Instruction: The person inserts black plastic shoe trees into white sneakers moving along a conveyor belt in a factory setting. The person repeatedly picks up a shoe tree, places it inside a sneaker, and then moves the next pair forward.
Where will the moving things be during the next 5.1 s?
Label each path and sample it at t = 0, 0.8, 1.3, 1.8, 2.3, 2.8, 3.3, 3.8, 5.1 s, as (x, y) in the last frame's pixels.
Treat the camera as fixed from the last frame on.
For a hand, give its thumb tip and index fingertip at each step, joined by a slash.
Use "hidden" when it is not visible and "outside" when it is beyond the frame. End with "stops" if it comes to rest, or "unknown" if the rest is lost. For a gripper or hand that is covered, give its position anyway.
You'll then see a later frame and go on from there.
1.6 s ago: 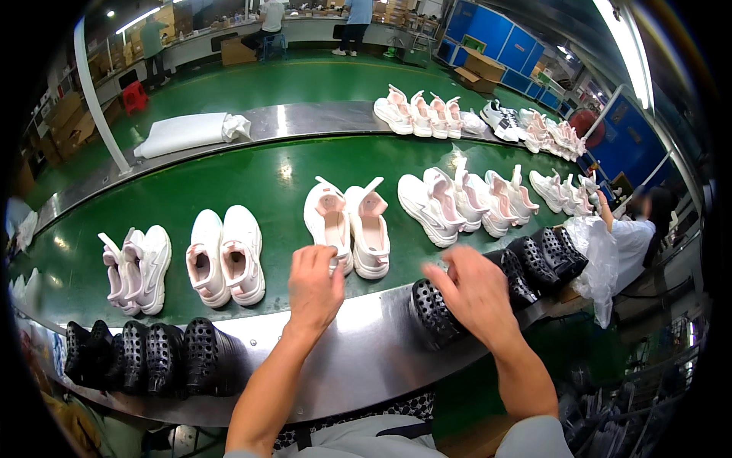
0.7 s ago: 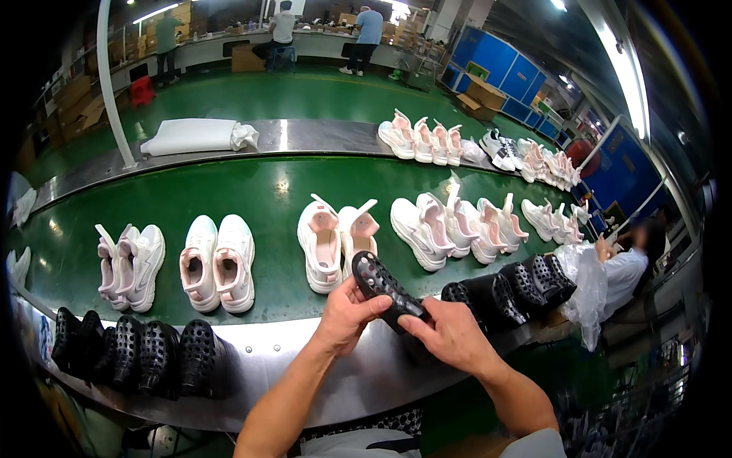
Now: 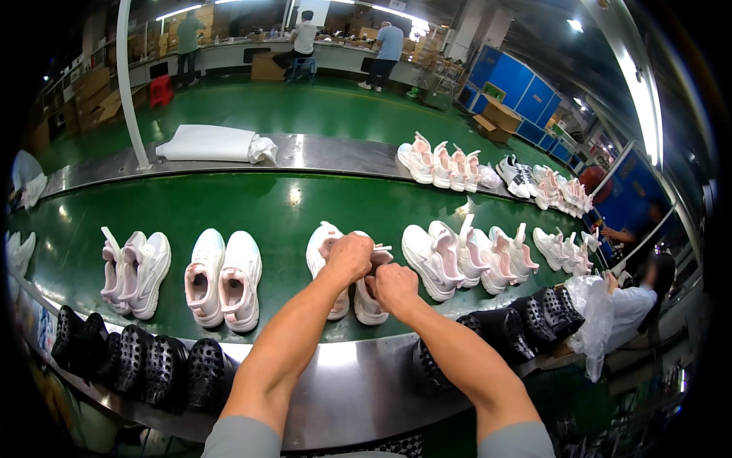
white sneaker with pink lining: (324, 258) (324, 258) (324, 258) (324, 258) (309, 270) (314, 285) (320, 277) (279, 268) (259, 271)
white sneaker with pink lining: (369, 289) (356, 276) (356, 276) (356, 276) (356, 276) (356, 276) (349, 278) (303, 275) (303, 275)
white sneaker with pink lining: (429, 262) (429, 262) (429, 262) (429, 262) (429, 262) (429, 262) (429, 262) (404, 254) (366, 274)
black perforated plastic shoe tree: (373, 283) (296, 267) stops
black perforated plastic shoe tree: (206, 371) (206, 371) (197, 369) (314, 392) (337, 321) (308, 277) (298, 272) stops
left hand: (361, 259)/(362, 255) (296, 394)/(283, 388) (220, 415)/(188, 404) (302, 356)/(301, 324) (317, 254)/(298, 244) (318, 253)/(309, 255) (315, 269)/(302, 248) (273, 283)/(269, 264) (341, 345)/(346, 339)
right hand: (372, 281)/(383, 284) (395, 317)/(406, 323) (293, 379)/(304, 359) (308, 408)/(325, 404) (343, 315)/(360, 321) (321, 286)/(325, 283) (347, 264)/(359, 259) (370, 268)/(383, 266) (451, 389)/(477, 388)

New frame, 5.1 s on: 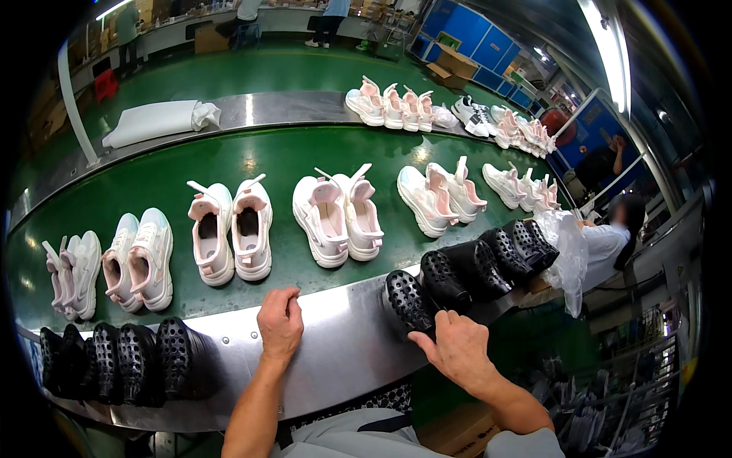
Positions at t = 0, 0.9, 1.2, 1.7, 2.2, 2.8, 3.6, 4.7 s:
white sneaker with pink lining: (320, 222) (320, 222) (320, 222) (320, 222) (320, 222) (320, 222) (320, 222) (298, 235)
white sneaker with pink lining: (358, 216) (358, 216) (358, 216) (353, 221) (348, 233) (333, 213) stops
black perforated plastic shoe tree: (441, 277) (446, 278) (426, 268) (378, 226) (364, 218) (352, 211) stops
black perforated plastic shoe tree: (175, 355) (175, 355) (175, 355) (175, 355) (175, 355) (175, 355) (289, 305) (327, 233)
left hand: (293, 300)/(295, 293) (394, 307)/(392, 294) (417, 290)/(399, 253) (362, 197)/(340, 168) (344, 199)/(345, 195) (311, 292)/(303, 285) (308, 368)/(277, 353) (304, 195)/(297, 191)
right hand: (416, 336)/(445, 333) (453, 299)/(474, 294) (452, 291)/(462, 284) (395, 225)/(407, 247) (345, 218)/(350, 222) (360, 233)/(380, 234) (298, 326)/(283, 322) (342, 237)/(359, 244)

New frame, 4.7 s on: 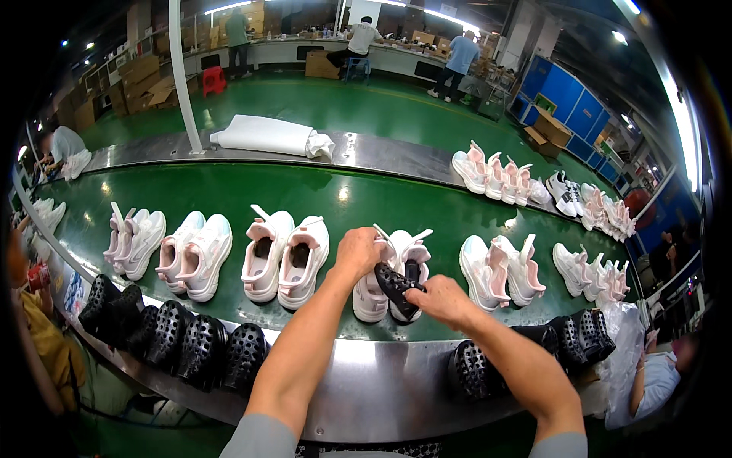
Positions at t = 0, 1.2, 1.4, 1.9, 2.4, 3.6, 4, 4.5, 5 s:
white sneaker with pink lining: (369, 281) (381, 279) (381, 284) (377, 286) (376, 286) (424, 345) (424, 358) (412, 318) (388, 316)
white sneaker with pink lining: (409, 261) (426, 274) (436, 274) stops
black perforated plastic shoe tree: (396, 289) (384, 282) (384, 282) (384, 282) hidden hidden hidden hidden (377, 328)
left hand: (384, 245)/(379, 239) (369, 277)/(371, 260) (370, 283)/(370, 264) (371, 281)/(370, 265) (377, 298)/(382, 292) (382, 331)/(413, 313) (382, 337)/(414, 320) (374, 307)/(390, 269) (363, 328)/(357, 328)
right hand: (410, 296)/(424, 306) (436, 306)/(437, 292) (407, 279)/(409, 253) (384, 267)/(379, 257) (411, 250)/(406, 265) (427, 342)/(432, 346) (413, 351)/(422, 355) (414, 313)/(429, 314) (393, 321)/(395, 309)

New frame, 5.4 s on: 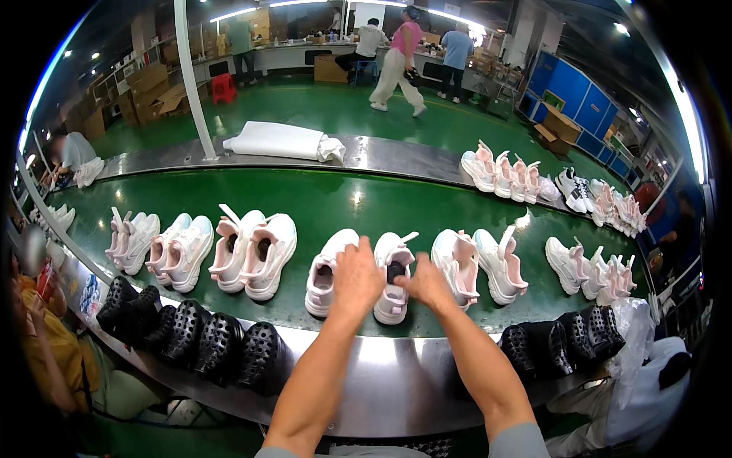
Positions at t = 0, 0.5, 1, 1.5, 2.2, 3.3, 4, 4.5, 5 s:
white sneaker with pink lining: (392, 277) (395, 277) (395, 278) (395, 273) (392, 275) (377, 282) stops
white sneaker with pink lining: (455, 266) (455, 266) (455, 266) (455, 266) (455, 266) (446, 259) (433, 274) stops
white sneaker with pink lining: (500, 264) (500, 264) (500, 264) (500, 264) (500, 264) (487, 258) (481, 287) stops
black perforated plastic shoe tree: (518, 349) (518, 349) (518, 349) (518, 349) (518, 349) (518, 349) (529, 355) (543, 358) (538, 352)
left hand: (374, 272)/(361, 244) (384, 282)/(385, 268) (387, 282)/(395, 278) (392, 301)/(385, 300) (374, 285)/(368, 286) (450, 304)/(460, 288) (452, 335)/(456, 330) (479, 356)/(477, 352) (490, 355)/(493, 351)
right hand: (401, 281)/(413, 262) (401, 274)/(393, 258) (401, 284)/(406, 293) (421, 274)/(411, 285) (391, 282)/(391, 292) (486, 276)/(487, 264) (496, 388)/(518, 388) (510, 386)/(526, 390) (520, 388)/(534, 383)

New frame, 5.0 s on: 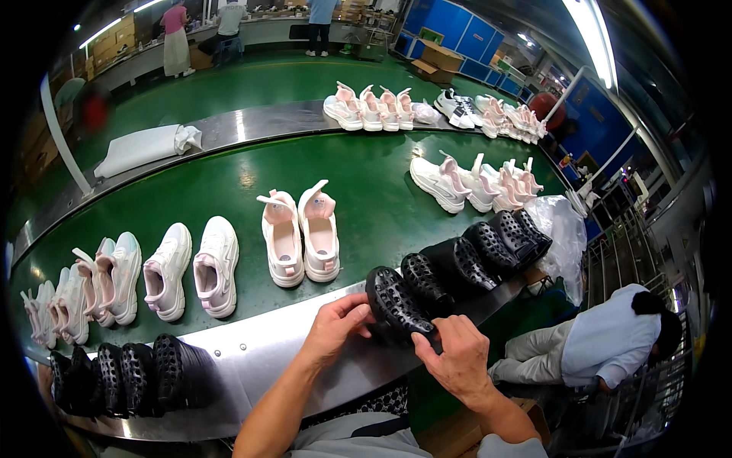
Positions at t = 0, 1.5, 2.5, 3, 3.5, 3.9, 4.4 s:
black perforated plastic shoe tree: (399, 302) (416, 292) (449, 273) (373, 237) (317, 226) (307, 226) (290, 226)
left hand: (368, 308)/(375, 301) (359, 300)/(365, 286) (391, 303)/(372, 268) (319, 212)/(294, 186) (324, 213)/(326, 209) (308, 212)/(312, 200) (306, 269)/(296, 263)
right hand: (418, 339)/(435, 329) (410, 335)/(433, 310) (440, 322)/(455, 297) (368, 263)/(379, 273) (323, 240)/(332, 239) (310, 230)/(314, 232) (319, 266)/(332, 250)

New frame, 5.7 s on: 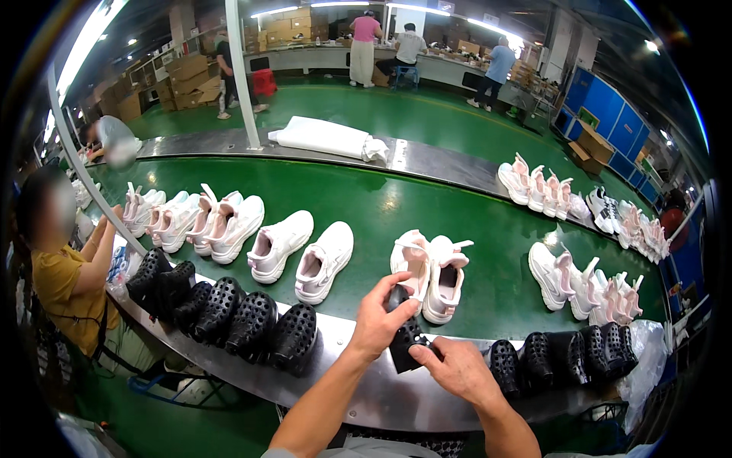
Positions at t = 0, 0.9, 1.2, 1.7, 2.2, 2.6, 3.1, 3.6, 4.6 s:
white sneaker with pink lining: (409, 261) (414, 278) (411, 281) (411, 275) (379, 264) stops
white sneaker with pink lining: (444, 279) (444, 279) (444, 279) (449, 276) (413, 269) stops
white sneaker with pink lining: (550, 275) (550, 275) (550, 275) (550, 275) (550, 275) (550, 275) (530, 268) (479, 273) (479, 273)
white sneaker with pink lining: (581, 289) (581, 289) (581, 289) (581, 289) (581, 289) (568, 287) (551, 269) (512, 277) (521, 273)
black perforated plastic shoe tree: (404, 326) (432, 266) (426, 261) (414, 252) stops
black perforated plastic shoe tree: hidden hidden hidden hidden (507, 367) (507, 367) (507, 367) (507, 367) (521, 325)
left hand: (417, 302)/(410, 277) (416, 258)/(418, 253) (416, 260)/(413, 257) (409, 283)/(401, 256) (430, 339)/(436, 330) (429, 351)/(433, 344) (431, 349)/(435, 343) (434, 346)/(438, 339) (525, 323)/(520, 300)
right hand: (414, 352)/(435, 361) (420, 279)/(426, 281) (416, 273)/(420, 273) (456, 289)/(466, 283) (547, 258)/(548, 258) (574, 288)/(576, 289) (542, 278)/(548, 275) (514, 273)/(527, 283) (531, 348)/(539, 350)

